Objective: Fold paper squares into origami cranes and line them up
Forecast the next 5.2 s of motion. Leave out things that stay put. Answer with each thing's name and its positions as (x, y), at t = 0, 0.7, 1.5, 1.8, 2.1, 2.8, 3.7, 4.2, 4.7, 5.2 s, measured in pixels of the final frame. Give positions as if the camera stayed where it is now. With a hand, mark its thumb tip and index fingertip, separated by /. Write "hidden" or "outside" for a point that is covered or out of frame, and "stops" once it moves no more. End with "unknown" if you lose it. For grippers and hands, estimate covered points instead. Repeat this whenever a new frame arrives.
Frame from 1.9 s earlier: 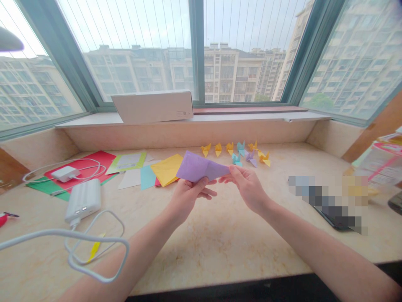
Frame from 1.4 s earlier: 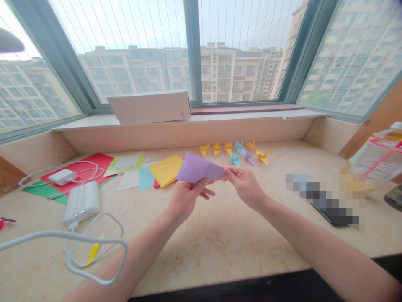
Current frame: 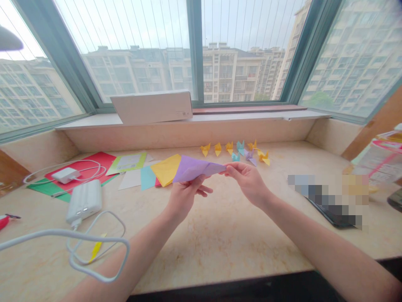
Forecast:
purple origami paper: (195, 169) (199, 167) (210, 174) (209, 166) (212, 167) (210, 171) (207, 169) (211, 170) (210, 170) (206, 169)
left hand: (207, 176)/(208, 175) (210, 177)/(213, 180) (205, 181)/(208, 168) (204, 175)/(208, 171) (209, 180)/(212, 174) (217, 184)/(214, 179) (210, 178)/(214, 177) (215, 180)/(217, 178) (212, 179)/(216, 179) (209, 178)/(212, 177)
right hand: (226, 167)/(222, 168) (225, 169)/(222, 173) (221, 187)/(214, 185) (221, 182)/(217, 181) (225, 172)/(222, 177) (223, 175)/(224, 175) (226, 185)/(214, 169) (222, 174)/(213, 178) (235, 167)/(224, 191) (228, 169)/(227, 185)

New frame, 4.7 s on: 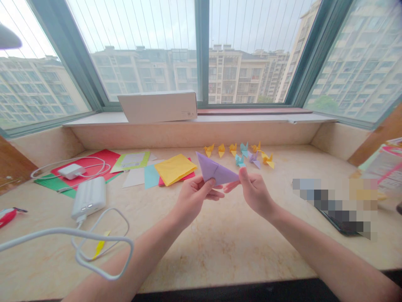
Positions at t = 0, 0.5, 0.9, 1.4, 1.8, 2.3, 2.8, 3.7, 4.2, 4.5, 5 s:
purple origami paper: (215, 170) (211, 170) (216, 175) (218, 173) (213, 169) (209, 170) (211, 170) (217, 178) (216, 179) (217, 179) (213, 185)
left hand: (217, 180)/(220, 180) (214, 179)/(217, 178) (220, 185)/(224, 185) (218, 181)/(217, 190) (211, 175)/(210, 180) (215, 179)/(208, 170) (217, 179)/(220, 173) (219, 183)/(216, 167) (217, 183)/(215, 168) (217, 181)/(216, 168) (217, 188)/(218, 171)
right hand: (241, 169)/(228, 192) (233, 170)/(231, 187) (225, 178)/(224, 189) (224, 178)/(228, 196) (220, 188)/(214, 194) (215, 194)/(210, 185) (217, 190)/(211, 186) (216, 187)/(214, 178) (218, 188)/(222, 165) (218, 188)/(223, 163) (216, 193)/(214, 175)

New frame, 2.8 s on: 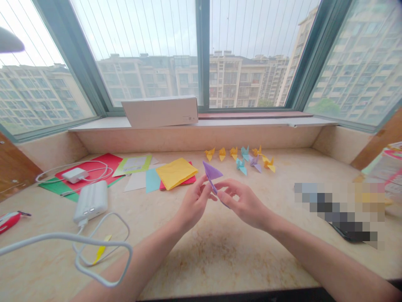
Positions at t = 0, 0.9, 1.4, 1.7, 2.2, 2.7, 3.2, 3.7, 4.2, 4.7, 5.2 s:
purple origami paper: (212, 174) (218, 182) (217, 183) (217, 183) (214, 189) (216, 191) (218, 191) (223, 194) (221, 191) (221, 196) (226, 192)
left hand: (218, 183)/(221, 177) (220, 188)/(217, 171) (218, 187)/(216, 172) (218, 186)/(217, 172) (217, 192)/(219, 175) (216, 193)/(219, 176) (211, 192)/(219, 176) (218, 192)/(224, 180) (215, 191)/(221, 180) (216, 190)/(220, 178) (210, 183)/(224, 177)
right hand: (217, 194)/(212, 190) (217, 192)/(215, 182) (219, 193)/(223, 169) (219, 193)/(224, 167) (217, 197)/(215, 179) (219, 198)/(216, 183) (226, 192)/(220, 182) (230, 190)/(222, 182) (226, 192)/(222, 176) (228, 196)/(225, 171) (230, 188)/(230, 164)

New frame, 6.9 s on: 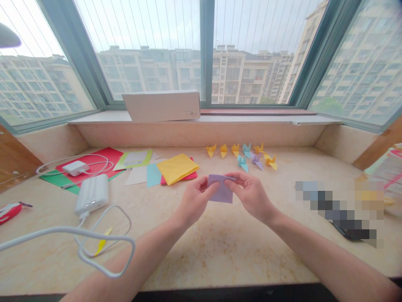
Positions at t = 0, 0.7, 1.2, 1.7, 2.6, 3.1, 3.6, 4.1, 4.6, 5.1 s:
purple origami paper: (221, 189) (221, 189) (221, 189) (221, 190) (221, 186) (218, 179) (216, 177) (222, 176) (226, 170) (230, 172)
left hand: (221, 183)/(222, 184) (218, 180)/(219, 183) (217, 179)/(216, 187) (215, 177)/(215, 187) (217, 178)/(214, 170) (221, 183)/(222, 176) (213, 177)/(214, 175) (220, 186)/(224, 180) (220, 184)/(220, 183) (224, 187)/(217, 174)
right hand: (225, 182)/(222, 179) (225, 184)/(224, 176) (229, 184)/(222, 180) (229, 188)/(218, 188) (231, 177)/(234, 188) (231, 180)/(228, 173) (226, 187)/(219, 182) (226, 181)/(227, 185) (230, 177)/(231, 181) (232, 175)/(234, 177)

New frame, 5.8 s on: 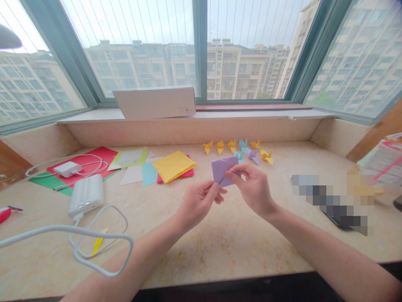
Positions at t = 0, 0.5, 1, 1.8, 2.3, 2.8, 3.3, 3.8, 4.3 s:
purple origami paper: (225, 171) (224, 171) (223, 180) (225, 184) (221, 184) (226, 179) (226, 179) (222, 182) (214, 183)
left hand: (221, 183)/(226, 192) (217, 177)/(219, 188) (215, 177)/(216, 183) (215, 177)/(216, 178) (214, 177)/(212, 173) (224, 186)/(228, 191) (227, 188)/(229, 197) (226, 187)/(228, 200) (222, 183)/(227, 196)
right hand: (227, 173)/(229, 174) (229, 168)/(234, 157) (224, 177)/(224, 169) (227, 181)/(225, 184) (222, 183)/(220, 182) (228, 171)/(232, 157) (227, 172)/(229, 161) (221, 180)/(224, 176) (225, 182)/(217, 178)

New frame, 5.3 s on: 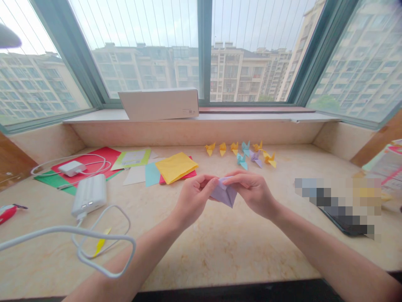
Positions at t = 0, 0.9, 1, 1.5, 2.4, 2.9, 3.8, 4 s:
purple origami paper: (224, 192) (222, 184) (221, 179) (225, 175) (228, 179) (224, 184) stops
left hand: (221, 180)/(223, 185) (229, 186)/(231, 194) (226, 184)/(224, 195) (225, 185)/(225, 195) (223, 184)/(223, 198) (226, 184)/(225, 199) (227, 187)/(221, 204) (226, 185)/(223, 196)
right hand: (229, 185)/(222, 186) (229, 174)/(226, 167) (228, 180)/(223, 167) (227, 176)/(227, 167) (227, 175)/(224, 176) (227, 182)/(229, 180) (225, 181)/(220, 183) (228, 179)/(224, 181)

